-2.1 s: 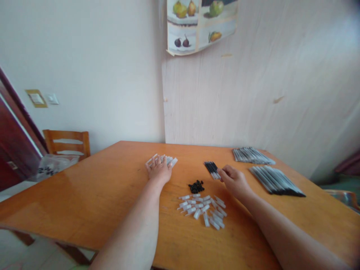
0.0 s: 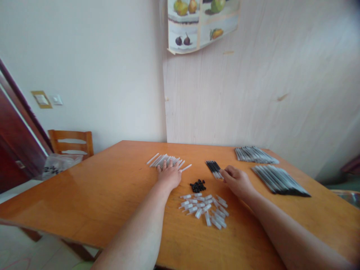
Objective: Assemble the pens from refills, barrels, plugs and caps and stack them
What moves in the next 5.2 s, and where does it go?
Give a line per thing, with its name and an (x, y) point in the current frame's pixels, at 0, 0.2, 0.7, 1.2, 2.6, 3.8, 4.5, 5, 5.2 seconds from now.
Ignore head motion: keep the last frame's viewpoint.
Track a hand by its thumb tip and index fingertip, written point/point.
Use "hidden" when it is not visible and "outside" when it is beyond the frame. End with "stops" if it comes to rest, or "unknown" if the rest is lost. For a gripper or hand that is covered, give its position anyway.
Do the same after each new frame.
translucent pen barrel: (186, 168) (186, 168) (181, 165) (181, 166) (181, 166) (185, 166) (179, 154) (181, 154) (182, 155)
left hand: (180, 171)/(178, 163) (179, 172)/(177, 164) (178, 169)/(173, 165) (178, 168)/(171, 163) (178, 167)/(171, 161) (178, 170)/(176, 171) (179, 153)/(180, 154) (182, 154)/(181, 150) (180, 152)/(180, 151)
right hand: (222, 171)/(225, 179) (222, 171)/(225, 179) (222, 172)/(225, 180) (222, 172)/(225, 179) (222, 171)/(226, 180) (222, 172)/(226, 179) (222, 171)/(227, 179) (229, 168)/(231, 175) (232, 171)/(232, 174)

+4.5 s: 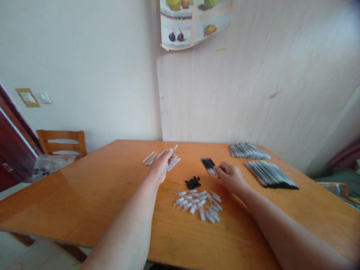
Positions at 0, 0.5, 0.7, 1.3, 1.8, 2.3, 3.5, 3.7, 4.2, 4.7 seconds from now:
translucent pen barrel: (173, 151) (175, 152) (176, 153) (176, 160) (175, 163) (174, 166) (185, 164) (186, 167) (189, 171) (188, 170)
black ink refill: hidden hidden hidden hidden (216, 165) (219, 158) (197, 162) (197, 164) (201, 168) hidden
left hand: (174, 151)/(175, 152) (176, 152)/(175, 148) (175, 150)/(174, 149) (174, 149)/(174, 152) (176, 150)/(177, 151) (178, 152)/(179, 151) (189, 166)/(193, 163) (191, 169)/(195, 166) (196, 173)/(201, 171) (194, 172)/(199, 169)
right hand: (216, 168)/(220, 176) (223, 165)/(225, 171) (226, 168)/(226, 170) (221, 172)/(224, 174) (224, 172)/(225, 175) (228, 165)/(229, 169) (223, 159)/(225, 168) (223, 159)/(224, 167) (214, 163)/(216, 173) (209, 176)/(201, 173)

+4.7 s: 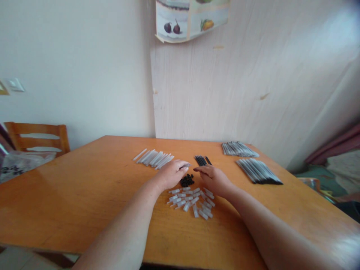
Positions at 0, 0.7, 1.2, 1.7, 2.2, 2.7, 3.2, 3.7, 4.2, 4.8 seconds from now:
translucent pen barrel: (182, 167) (179, 160) (179, 160) (182, 162) (188, 170) (190, 172) stops
small black pen plug: hidden (194, 176) (197, 178) (200, 171) (201, 168) (200, 171) stops
left hand: (188, 169)/(192, 167) (185, 161)/(187, 158) (185, 161)/(188, 159) (188, 164)/(191, 162) (196, 172)/(200, 172) (197, 175)/(201, 176) (198, 178)/(201, 179) (197, 180)/(202, 181) (197, 176)/(200, 180) (197, 176)/(199, 179)
right hand: (202, 173)/(194, 171) (201, 175)/(194, 174) (201, 179)/(197, 181) (203, 174)/(199, 173) (204, 171)/(203, 169) (203, 173)/(202, 172) stops

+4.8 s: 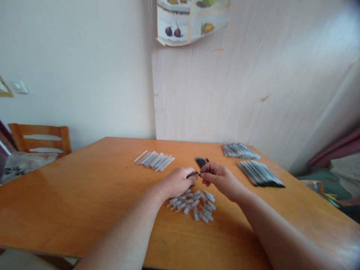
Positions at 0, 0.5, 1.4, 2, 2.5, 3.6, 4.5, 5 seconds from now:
translucent pen barrel: (191, 175) (191, 173) (194, 175) (192, 173) (193, 174) (195, 169) stops
small black pen plug: (200, 175) (199, 172) (200, 173) (199, 171) (200, 171) (206, 165) stops
left hand: (197, 178)/(199, 181) (197, 176)/(197, 181) (200, 177)/(202, 180) (198, 175)/(198, 180) (198, 175)/(199, 179) (194, 173)/(195, 174) (194, 171)/(194, 177) (194, 172)/(195, 173)
right hand: (201, 175)/(202, 174) (202, 173)/(202, 172) (201, 169)/(205, 183) (201, 171)/(202, 177) (202, 170)/(202, 175) (206, 165)/(208, 171) (209, 162)/(212, 169) (210, 162)/(212, 168)

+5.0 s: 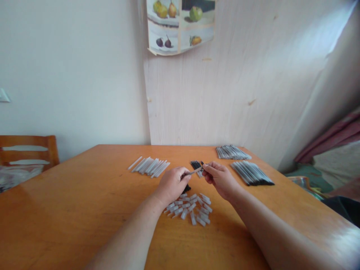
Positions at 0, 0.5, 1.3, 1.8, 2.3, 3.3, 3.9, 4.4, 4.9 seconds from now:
translucent pen barrel: (192, 173) (193, 173) (182, 162) (181, 161) (172, 160) (180, 163) stops
small black pen plug: (202, 167) (203, 167) (188, 151) (186, 149) (164, 147) (170, 152) stops
left hand: (190, 176)/(191, 177) (190, 178)/(189, 182) (182, 169)/(183, 171) (182, 167)/(182, 168) (178, 162)/(176, 164) (187, 166)/(184, 167) (187, 165)/(184, 167) (190, 166)/(185, 168) (190, 166)/(186, 169)
right hand: (204, 165)/(207, 171) (205, 165)/(208, 171) (205, 192)/(207, 192) (207, 190)/(209, 191) (206, 187)/(208, 189) (193, 180)/(195, 184) stops

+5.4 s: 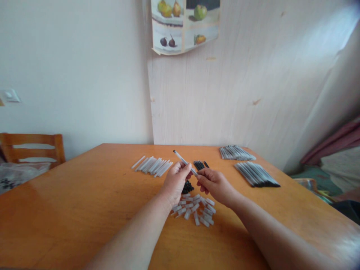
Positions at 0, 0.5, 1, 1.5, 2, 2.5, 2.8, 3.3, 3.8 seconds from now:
translucent pen barrel: (184, 162) (187, 161) (198, 169) (196, 173) (210, 157) (232, 150) (252, 156) (262, 168) (261, 169)
small black pen plug: (174, 151) (184, 147) hidden hidden hidden hidden hidden hidden hidden
translucent pen cap: (196, 174) (191, 178) (188, 174) (186, 170) (199, 150) (222, 141) (242, 148) hidden hidden
left hand: (192, 165)/(191, 169) (192, 167)/(192, 167) (190, 174)/(192, 173) (186, 174)/(189, 171) (173, 163)/(174, 158) (172, 163)/(172, 158) stops
right hand: (197, 176)/(196, 180) (202, 170)/(202, 175) (208, 166)/(207, 170) (206, 176)/(206, 179) (220, 163)/(221, 167) (240, 157)/(240, 162) (260, 163)/(260, 166) (267, 175)/(267, 178) (266, 177)/(267, 180)

